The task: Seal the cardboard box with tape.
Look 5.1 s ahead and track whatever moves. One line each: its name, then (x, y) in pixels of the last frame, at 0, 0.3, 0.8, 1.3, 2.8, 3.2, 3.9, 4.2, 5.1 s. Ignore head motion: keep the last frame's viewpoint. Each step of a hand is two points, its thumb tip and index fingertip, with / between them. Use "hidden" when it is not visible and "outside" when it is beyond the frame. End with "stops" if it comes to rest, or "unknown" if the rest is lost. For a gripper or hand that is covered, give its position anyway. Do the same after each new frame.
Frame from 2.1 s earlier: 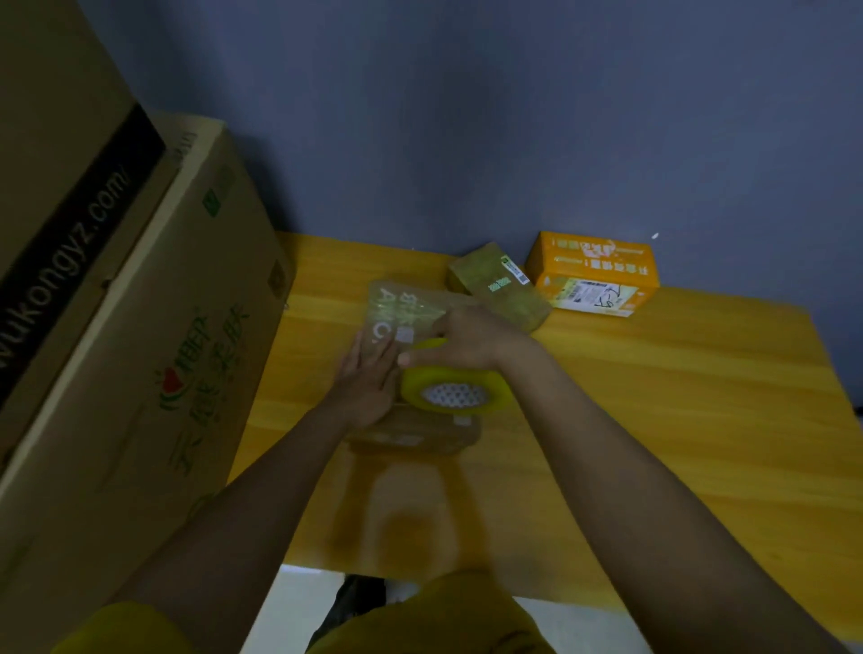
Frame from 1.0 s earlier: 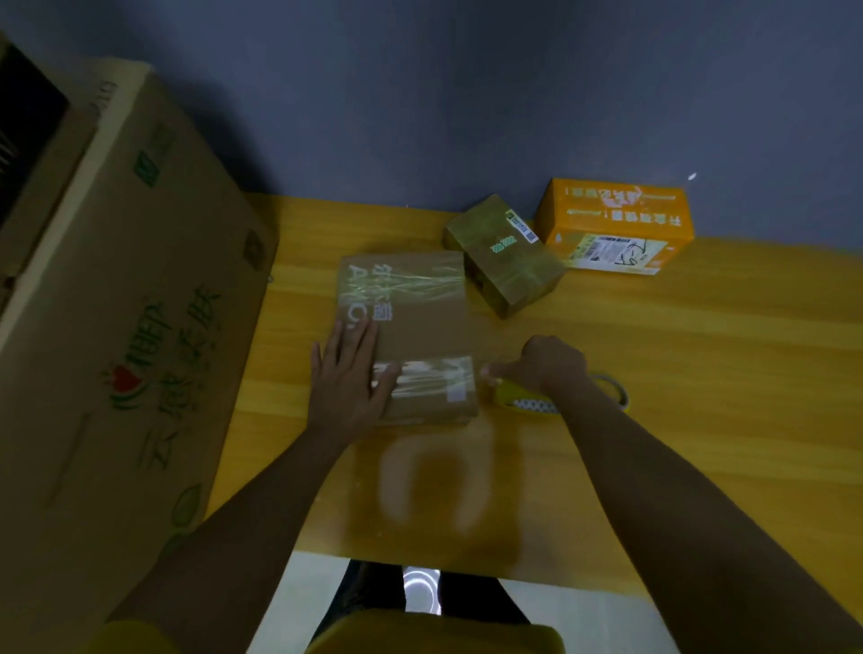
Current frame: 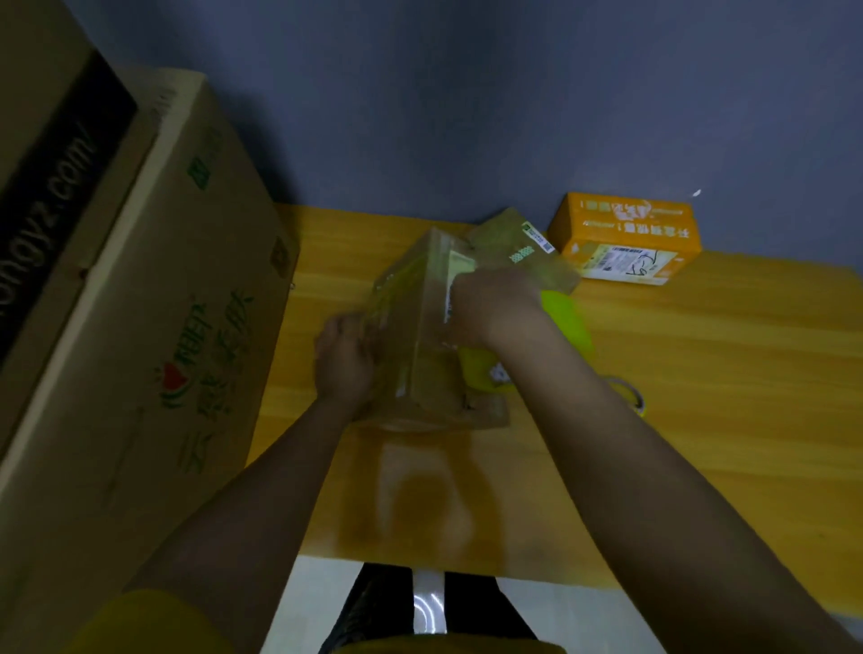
taped brown cardboard box with white lettering: (425, 337) (401, 343) (389, 338) (397, 329) (406, 356) (402, 356) (425, 343) (430, 341) (433, 338)
yellow packing tape roll: (523, 344) (448, 363) (506, 366) (496, 401) (400, 375) (460, 368) (549, 367) (549, 353) (541, 361)
left hand: (365, 333)/(357, 316) (387, 328)/(395, 296) (354, 325)/(370, 306) (397, 348)/(359, 297) (357, 375)/(362, 330) (350, 374)/(358, 341) (378, 383)/(378, 349) (385, 381)/(378, 349) (385, 336)/(391, 373)
right hand: (436, 323)/(453, 299) (370, 336)/(401, 306) (428, 329)/(488, 319) (447, 364)/(493, 379) (344, 333)/(368, 328) (395, 348)/(458, 340) (489, 352)/(548, 343) (488, 343)/(541, 317) (513, 347)/(519, 330)

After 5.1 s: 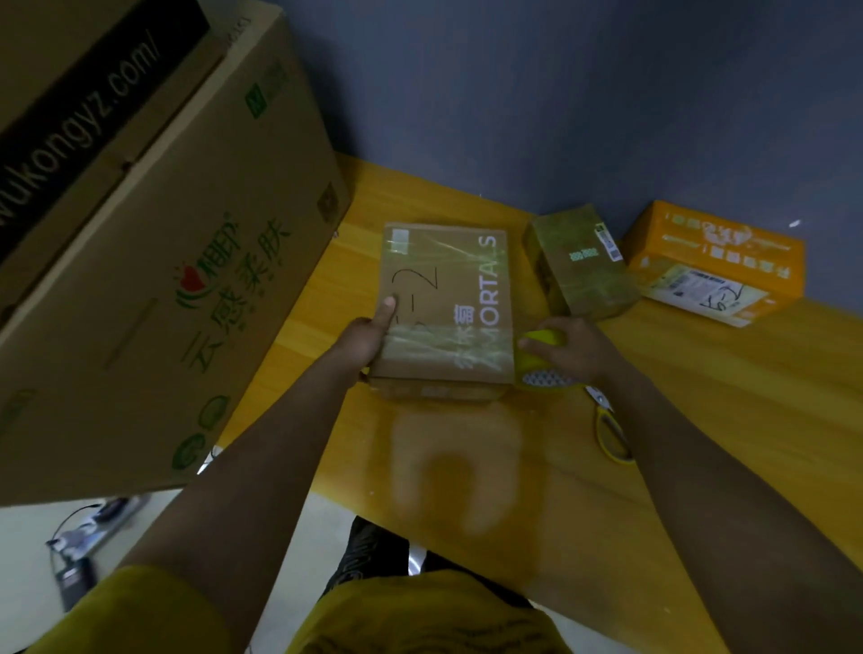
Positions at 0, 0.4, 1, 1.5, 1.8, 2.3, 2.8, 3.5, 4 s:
taped brown cardboard box with white lettering: (442, 310) (457, 312) (430, 307) (414, 316) (427, 305) (438, 293) (443, 297) (490, 296) (480, 292)
yellow packing tape roll: (546, 361) (562, 354) (482, 319) (422, 323) (566, 366) (535, 378) (520, 379) (506, 444) (506, 441)
left hand: (393, 295)/(395, 334) (397, 305)/(411, 340) (419, 320)/(447, 277) (390, 376)/(407, 277) (403, 367)/(416, 280) (413, 360)/(422, 281) (457, 299)/(403, 241) (491, 292)/(494, 222) (496, 329)/(493, 310)
right hand: (518, 339)/(534, 325) (528, 334)/(551, 321) (411, 282)/(428, 266) (370, 278)/(440, 294) (497, 329)/(554, 342) (497, 336)/(520, 350) (523, 362)/(532, 369) (505, 399)/(518, 424) (505, 412)/(510, 430)

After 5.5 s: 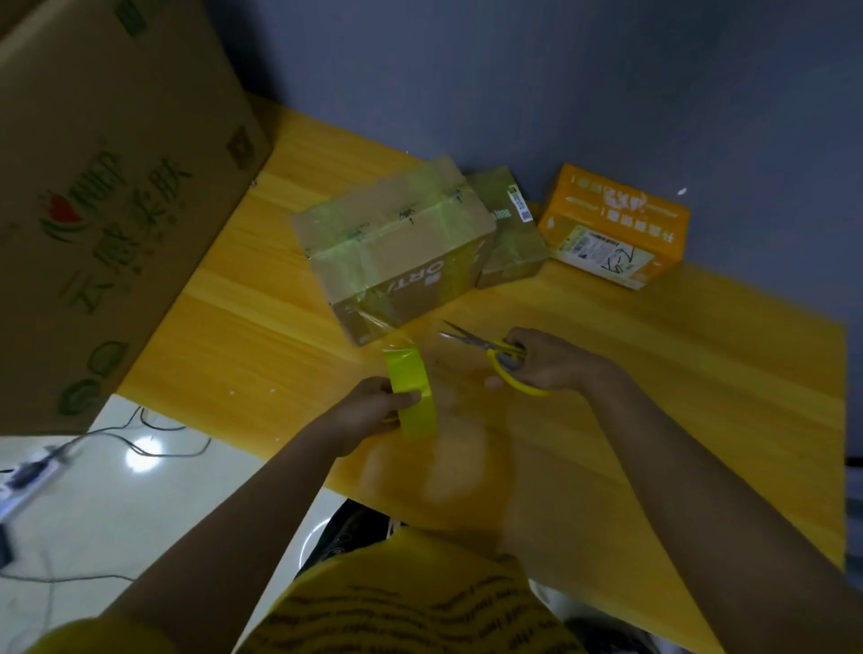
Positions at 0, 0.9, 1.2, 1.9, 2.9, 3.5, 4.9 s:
yellow packing tape roll: (411, 392) (415, 399) (413, 394) (491, 387) (758, 371) (749, 373) (749, 373)
yellow-handled scissors: (496, 355) (509, 347) (499, 367) (596, 392) (607, 396) stops
left hand: (422, 392)/(421, 388) (424, 402)/(423, 389) (422, 393)/(422, 383) (500, 391)/(494, 376) (629, 336)/(633, 345) (393, 227)/(393, 229) (359, 298)/(372, 263)
right hand: (486, 373)/(504, 359) (497, 354)/(518, 341) (497, 370)/(517, 371) (589, 397)/(596, 406) (728, 370)/(755, 356) (463, 263)/(467, 234) (386, 212)/(376, 187)

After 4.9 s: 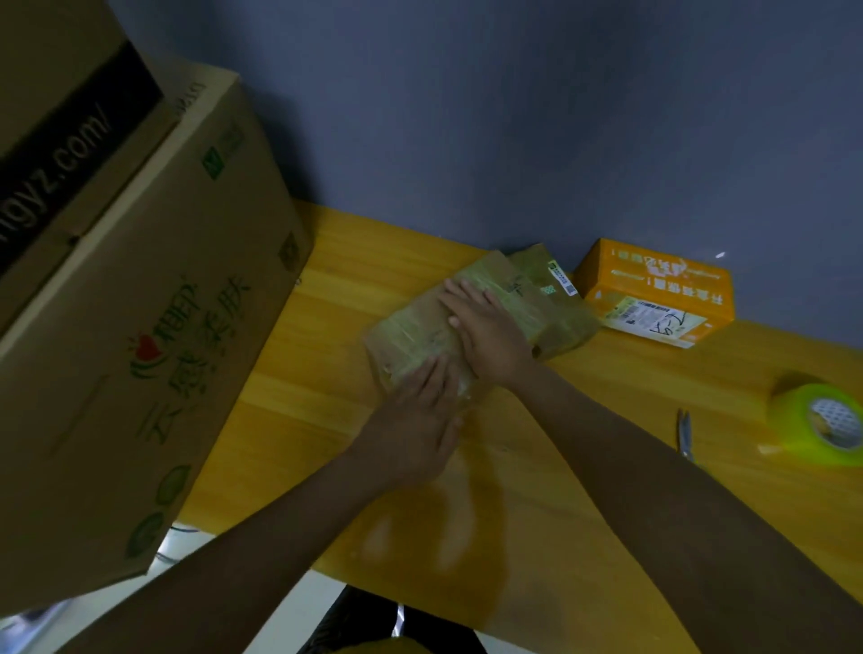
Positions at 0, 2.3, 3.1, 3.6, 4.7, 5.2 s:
taped brown cardboard box with white lettering: (456, 330) (443, 345) (442, 382) (443, 384) (433, 386) (399, 367)
left hand: (462, 413)/(453, 365) (406, 315)/(404, 282) (428, 368)/(428, 333) (428, 367)/(427, 331) (402, 364)/(396, 327) (399, 344)/(404, 306)
right hand: (457, 311)/(442, 286) (475, 380)/(486, 368) (427, 420)/(505, 374) (500, 408)/(521, 376) (500, 374)/(476, 383) (399, 409)/(422, 381)

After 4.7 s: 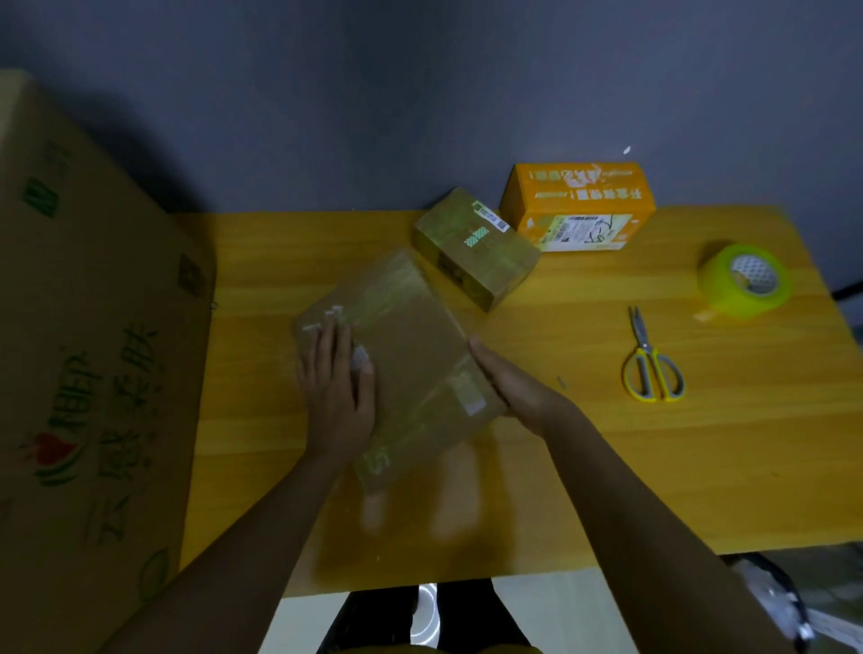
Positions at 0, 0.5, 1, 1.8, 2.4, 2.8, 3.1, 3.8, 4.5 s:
taped brown cardboard box with white lettering: (402, 367) (356, 365) (353, 370) (377, 374) (460, 354) (455, 358) (454, 360) (477, 352) (481, 361)
left hand: (363, 357)/(342, 320) (354, 338)/(343, 296) (354, 343)/(342, 303) (351, 331)/(304, 297) (430, 347)/(417, 313) (429, 353)/(416, 316) (435, 351)/(411, 312) (396, 325)/(416, 336) (454, 283)/(388, 267)
right hand: (466, 333)/(444, 350) (378, 406)/(390, 368) (402, 418)/(412, 353) (420, 377)/(429, 360) (443, 444)/(428, 405) (495, 377)/(493, 335) (482, 312)/(480, 276) (416, 356)/(425, 295) (451, 277)/(491, 261)

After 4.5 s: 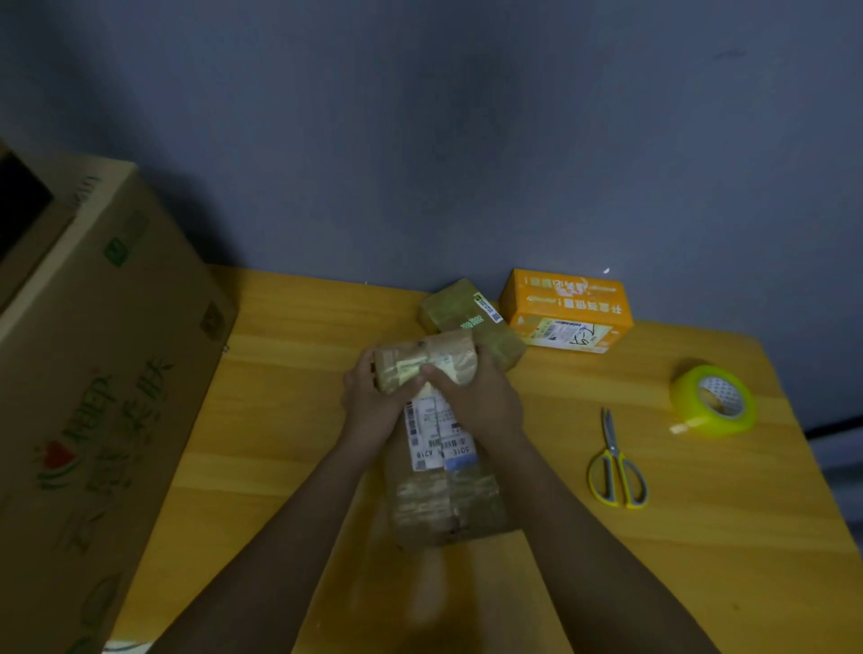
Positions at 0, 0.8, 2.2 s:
taped brown cardboard box with white lettering: (442, 438) (375, 424) (325, 258)
small olive-brown box: (472, 321) (472, 321) (454, 328)
left hand: (426, 367)/(378, 342) (345, 376)/(343, 381) (353, 259)/(323, 229)
right hand: (425, 361)/(466, 351) (377, 364)/(411, 337) (433, 347)/(432, 312)

